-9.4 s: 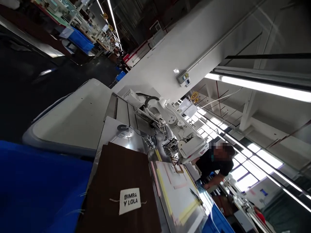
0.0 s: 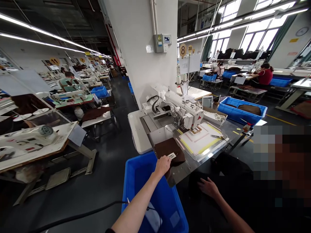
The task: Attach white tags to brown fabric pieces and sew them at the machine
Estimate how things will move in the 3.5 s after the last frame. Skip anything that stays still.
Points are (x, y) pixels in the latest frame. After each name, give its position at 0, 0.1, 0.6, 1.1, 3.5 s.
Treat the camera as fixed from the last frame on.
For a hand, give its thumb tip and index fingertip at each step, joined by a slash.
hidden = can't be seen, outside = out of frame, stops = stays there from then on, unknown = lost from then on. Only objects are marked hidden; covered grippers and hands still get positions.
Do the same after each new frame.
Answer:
brown fabric piece with white tag: (170, 151) (170, 150) (171, 158) (169, 158) (173, 170)
left hand: (172, 159)/(169, 162) (171, 157)/(169, 161) (163, 166)/(163, 167) (164, 172)/(165, 169) (173, 168)/(173, 167)

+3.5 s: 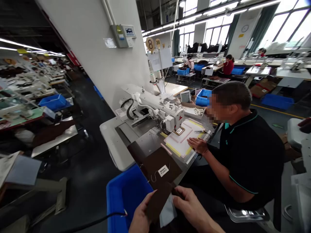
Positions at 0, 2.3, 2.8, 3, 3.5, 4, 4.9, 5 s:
brown fabric piece with white tag: (160, 202) hidden outside outside outside outside outside outside
black thread snips: (201, 131) hidden hidden hidden outside outside outside outside
right hand: (171, 199)/(172, 204) (152, 164)/(147, 165) unknown

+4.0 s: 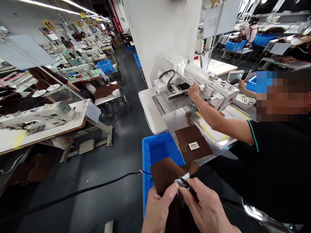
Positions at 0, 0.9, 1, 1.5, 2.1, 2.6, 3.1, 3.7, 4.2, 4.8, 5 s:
black thread snips: (185, 184) (188, 193) (188, 193) (187, 191) (188, 189) (189, 187) (190, 187) (189, 186) (182, 185) stops
left hand: (176, 183)/(178, 187) (177, 187)/(178, 203) (178, 188)/(180, 200) (179, 189)/(179, 188) (178, 186)/(176, 187) (179, 186)/(176, 185) (179, 189)/(177, 184) (173, 184)/(169, 175) (172, 184)/(170, 176) (174, 187)/(174, 181) (175, 187)/(175, 182)
right hand: (183, 189)/(183, 192) (186, 195)/(190, 206) (187, 195)/(190, 207) (185, 194)/(186, 206) (185, 193)/(186, 205) (186, 192)/(188, 204) (187, 191)/(188, 206) (187, 188)/(188, 201) (182, 191)/(186, 202) (181, 189)/(182, 200) (181, 189)/(181, 199)

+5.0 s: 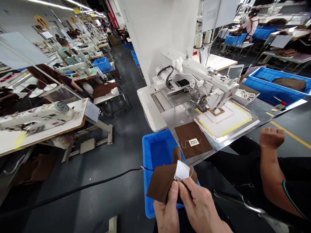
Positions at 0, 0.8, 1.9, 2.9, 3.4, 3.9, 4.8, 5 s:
brown fabric piece with white tag: (169, 179) (166, 182) (171, 183) (170, 184) (173, 183) (173, 182) (173, 185) (173, 185)
black thread snips: (181, 181) (185, 183) (182, 186) (184, 184) (183, 183) (186, 184) (192, 185) (192, 184)
left hand: (174, 183)/(175, 178) (173, 184)/(172, 176) (173, 187)/(174, 186) (169, 184)/(167, 180) (174, 184)/(171, 176) (174, 185)/(170, 180) (174, 184)/(166, 173) (175, 185)/(168, 173)
right hand: (180, 186)/(181, 195) (182, 186)/(184, 196) (182, 190)/(185, 203) (183, 187)/(186, 200) (183, 184)/(185, 198) (195, 172)/(197, 199) (186, 186)/(191, 199) (187, 185)/(193, 199)

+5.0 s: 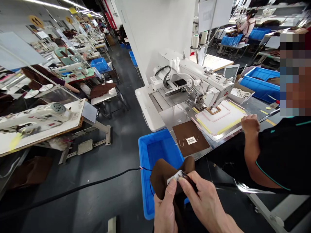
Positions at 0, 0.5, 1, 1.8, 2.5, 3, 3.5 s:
left hand: (171, 179)/(165, 169) (173, 180)/(171, 173) (169, 183)/(166, 176) (164, 181)/(160, 173) (174, 181)/(172, 177) (176, 181)/(176, 178) (176, 182)/(176, 183)
right hand: (183, 179)/(188, 192) (184, 180)/(188, 193) (182, 180)/(186, 196) (180, 180)/(188, 192) (182, 180)/(190, 191) (185, 179)/(195, 192) (185, 181)/(196, 192)

